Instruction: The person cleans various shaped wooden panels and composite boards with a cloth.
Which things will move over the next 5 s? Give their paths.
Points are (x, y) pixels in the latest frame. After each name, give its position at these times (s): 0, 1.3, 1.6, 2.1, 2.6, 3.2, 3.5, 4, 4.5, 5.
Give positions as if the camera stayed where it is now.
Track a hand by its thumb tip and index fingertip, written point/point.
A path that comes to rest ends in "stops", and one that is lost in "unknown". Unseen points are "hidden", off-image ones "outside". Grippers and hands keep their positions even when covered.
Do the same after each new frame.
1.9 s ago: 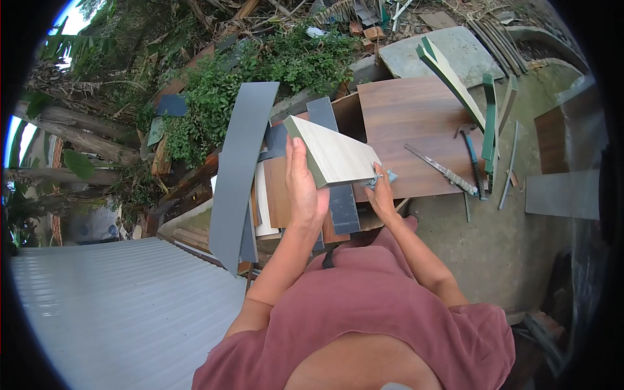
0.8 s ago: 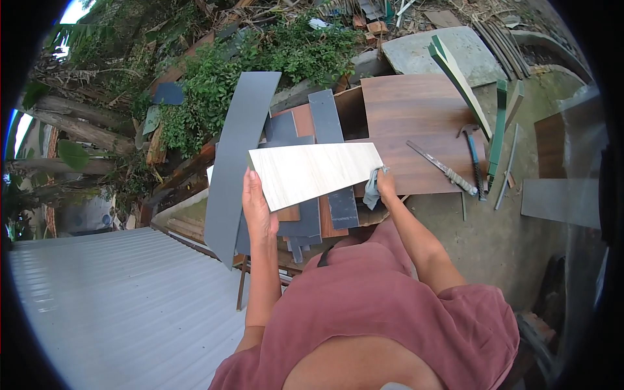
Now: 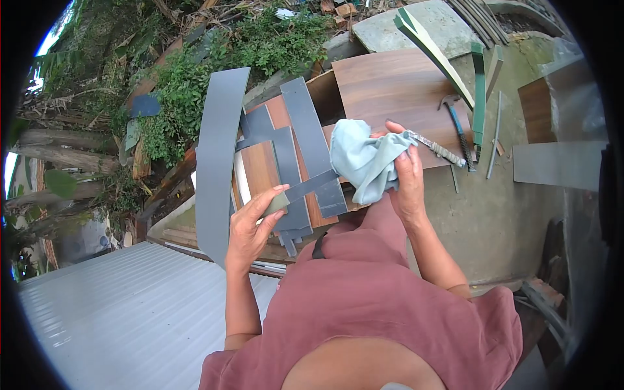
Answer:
pale wood-grain rectangular panel: (312, 185) (309, 167) (315, 176) (296, 192) (294, 202) (296, 204) (298, 201) (303, 204) (316, 176) (416, 189)
light blue cloth: (365, 158) (354, 144) (352, 161) (333, 182) (302, 203) (359, 175) (333, 175) (333, 172) (375, 195) (490, 196)
left hand: (281, 212)/(278, 187) (276, 181)/(262, 161) (281, 200)/(277, 180) (217, 195)/(208, 194) (224, 205)/(220, 197) (227, 208)/(223, 196) (232, 200)/(227, 187) (234, 210)/(228, 200) (266, 160)/(259, 146) (453, 175)/(444, 150)
right hand: (395, 152)/(383, 130) (353, 163)/(353, 141) (355, 174)/(353, 158) (336, 195)/(334, 181) (299, 211)/(291, 189) (349, 160)/(354, 155) (322, 157)/(322, 153) (321, 160)/(322, 155) (334, 228)/(319, 197) (452, 214)/(456, 188)

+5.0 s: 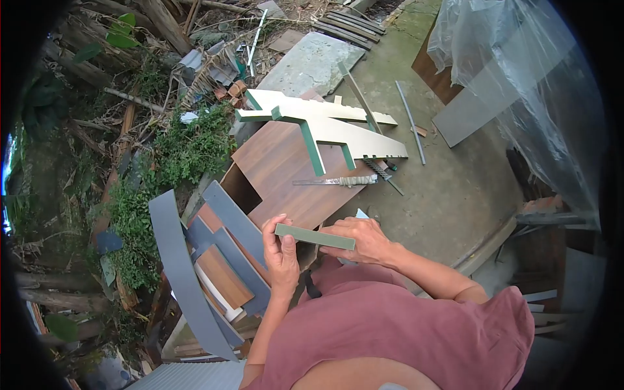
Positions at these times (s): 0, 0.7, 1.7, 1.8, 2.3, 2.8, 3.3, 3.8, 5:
pale wood-grain rectangular panel: (316, 238) (443, 148) (393, 138) (393, 139) (393, 139) hidden hidden hidden hidden
light blue cloth: (360, 216) (468, 155) (420, 151) (421, 155) (426, 198) (414, 170) (409, 185) (403, 201) hidden
left hand: (287, 235)/(282, 217) (408, 201)/(397, 187) (335, 279)/(321, 286) (337, 261)/(325, 270) (343, 267)/(336, 272) (327, 293)/(329, 294) (309, 335)/(315, 332) (338, 276)/(333, 277) (333, 245)/(330, 242)
right hand: (328, 252)/(321, 232) (462, 141)/(462, 128) (402, 146)/(402, 135) (404, 146)/(408, 139) (407, 190)/(408, 189) (392, 180)/(393, 177) (381, 201)/(385, 196) (391, 213)/(389, 211) (371, 257)/(378, 259)

